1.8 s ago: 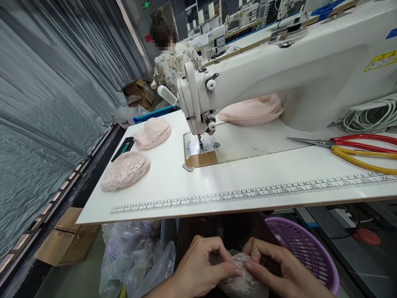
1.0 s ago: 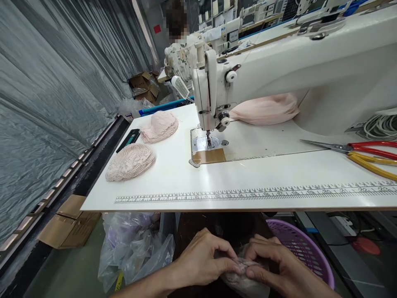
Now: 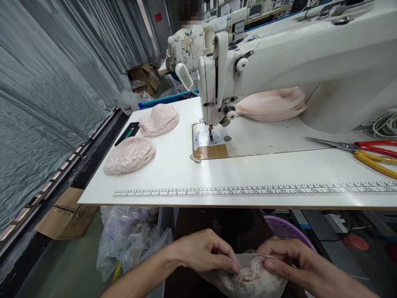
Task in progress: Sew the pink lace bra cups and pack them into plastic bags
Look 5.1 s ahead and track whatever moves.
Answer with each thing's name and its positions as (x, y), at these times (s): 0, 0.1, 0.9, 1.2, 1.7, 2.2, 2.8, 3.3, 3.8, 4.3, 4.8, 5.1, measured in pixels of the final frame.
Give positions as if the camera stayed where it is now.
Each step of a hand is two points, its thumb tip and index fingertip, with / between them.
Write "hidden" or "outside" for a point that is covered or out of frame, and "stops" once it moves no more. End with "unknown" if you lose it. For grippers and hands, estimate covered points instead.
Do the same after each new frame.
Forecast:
pink lace bra cup with mesh lining: (249, 276) (249, 277) (248, 284) (242, 285) (244, 283) (244, 287) (244, 293) (244, 294) (244, 289) (239, 288) (240, 284) (239, 277)
left hand: (245, 271)/(244, 274) (246, 273)/(244, 276) (247, 283)/(246, 281) (241, 275)/(240, 276) (233, 282)/(233, 279) outside/(237, 279) outside/(245, 290) outside/(238, 288) outside/(244, 289) outside/(241, 287) (234, 289)/(234, 281) (235, 274)/(236, 269)
right hand: (258, 260)/(258, 273) (259, 264)/(262, 280) (253, 284)/(256, 287) (251, 286)/(255, 290) (256, 279)/(265, 286) (254, 286)/(266, 293) (247, 291)/outside outside outside (245, 290)/(257, 295) (248, 288)/(255, 289) (245, 274)/(254, 280)

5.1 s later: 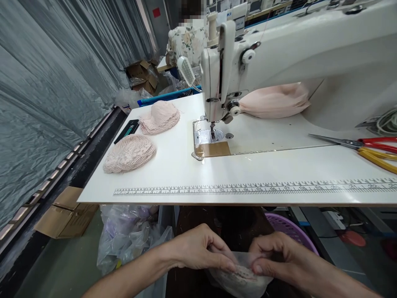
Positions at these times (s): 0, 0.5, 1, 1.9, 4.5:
pink lace bra cup with mesh lining: (243, 276) (242, 280) (242, 283) (240, 282) (149, 119)
left hand: (239, 273)/(239, 268) (234, 275)/(234, 271) (226, 280)/(230, 276) (233, 296)/(237, 278) (135, 109)/(134, 107)
right hand: (250, 273)/(259, 279) (244, 279)/(253, 281) (251, 284)/(268, 286) (246, 281)/(253, 287) (153, 100)/(155, 100)

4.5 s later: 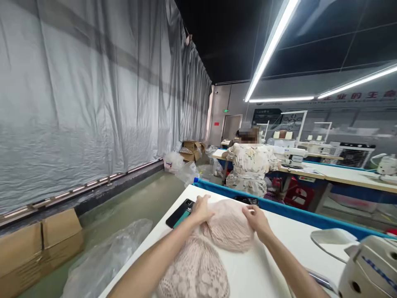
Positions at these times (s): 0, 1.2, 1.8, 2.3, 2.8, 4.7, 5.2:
pink lace fabric piece: hidden hidden (189, 272) outside outside outside outside
left hand: (219, 203)/(214, 196) (202, 251)/(197, 256) (203, 249)/(195, 255) (214, 278)/(221, 269) outside unknown
right hand: (240, 203)/(238, 202) (224, 291)/(221, 297) (222, 297)/outside unknown

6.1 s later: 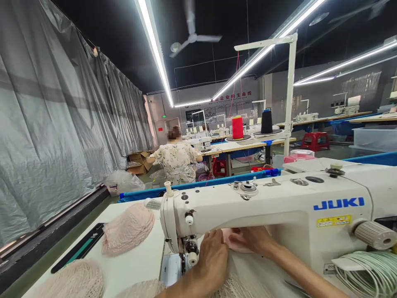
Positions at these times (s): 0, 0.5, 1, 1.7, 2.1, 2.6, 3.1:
sheer pink mesh lining piece: (236, 240) (236, 240) (236, 240) (244, 241) (245, 240) (251, 239) outside
left hand: (221, 262)/(230, 252) (219, 269)/(226, 262) (230, 268)/(242, 251) (240, 230)/(241, 231) (237, 227)/(236, 232) (242, 240)/(244, 230) (279, 246)/(273, 237)
right hand: (231, 232)/(232, 227) (231, 236)/(233, 233) (232, 227)/(232, 222) (236, 228)/(236, 226) (239, 235)/(244, 240) (243, 226)/(244, 229) (331, 243)/(325, 262)

